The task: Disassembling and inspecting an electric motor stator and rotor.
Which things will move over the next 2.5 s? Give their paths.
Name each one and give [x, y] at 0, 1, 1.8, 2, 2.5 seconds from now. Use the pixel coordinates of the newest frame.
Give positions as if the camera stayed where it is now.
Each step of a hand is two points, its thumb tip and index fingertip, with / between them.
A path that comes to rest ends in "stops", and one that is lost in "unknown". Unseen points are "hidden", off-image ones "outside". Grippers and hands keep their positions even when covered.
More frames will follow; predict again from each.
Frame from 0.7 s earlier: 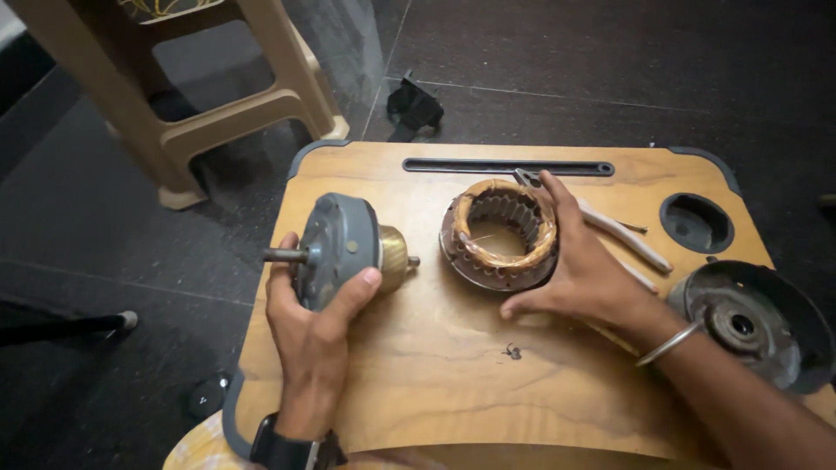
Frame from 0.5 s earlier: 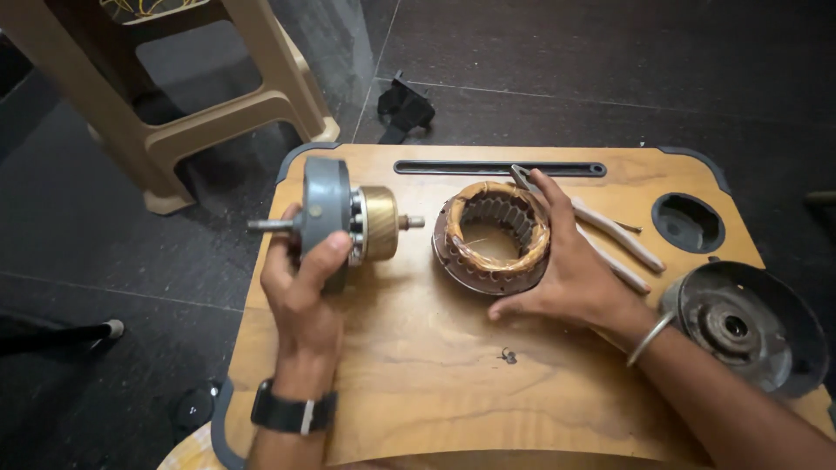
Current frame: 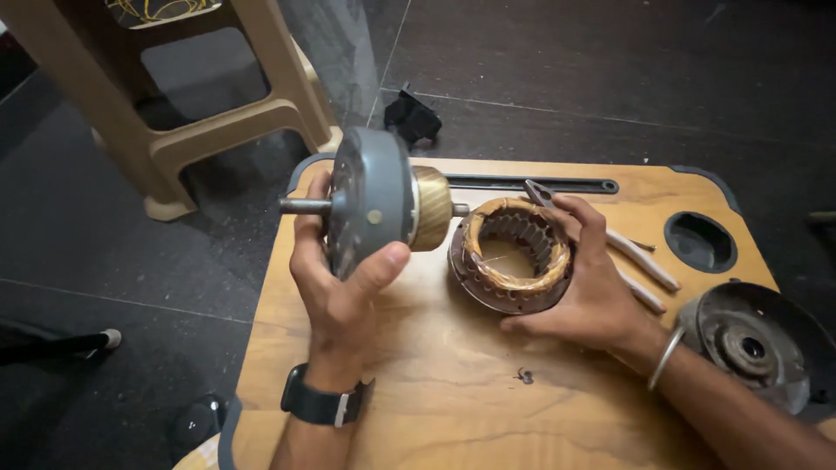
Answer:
motor rotor with blue-grey end cover and shaft: [381, 205] [410, 218] [421, 236] [426, 243] [410, 246]
motor stator with copper windings: [512, 256] [492, 247] [501, 252] [507, 252] [488, 254]
left hand: [391, 247]/[336, 171] [434, 263]/[362, 179] [447, 299]/[360, 190] [448, 319]/[369, 178] [360, 202]/[379, 181]
right hand: [503, 328]/[555, 193] [476, 323]/[502, 182] [480, 332]/[511, 195] [495, 330]/[508, 196] [474, 333]/[496, 203]

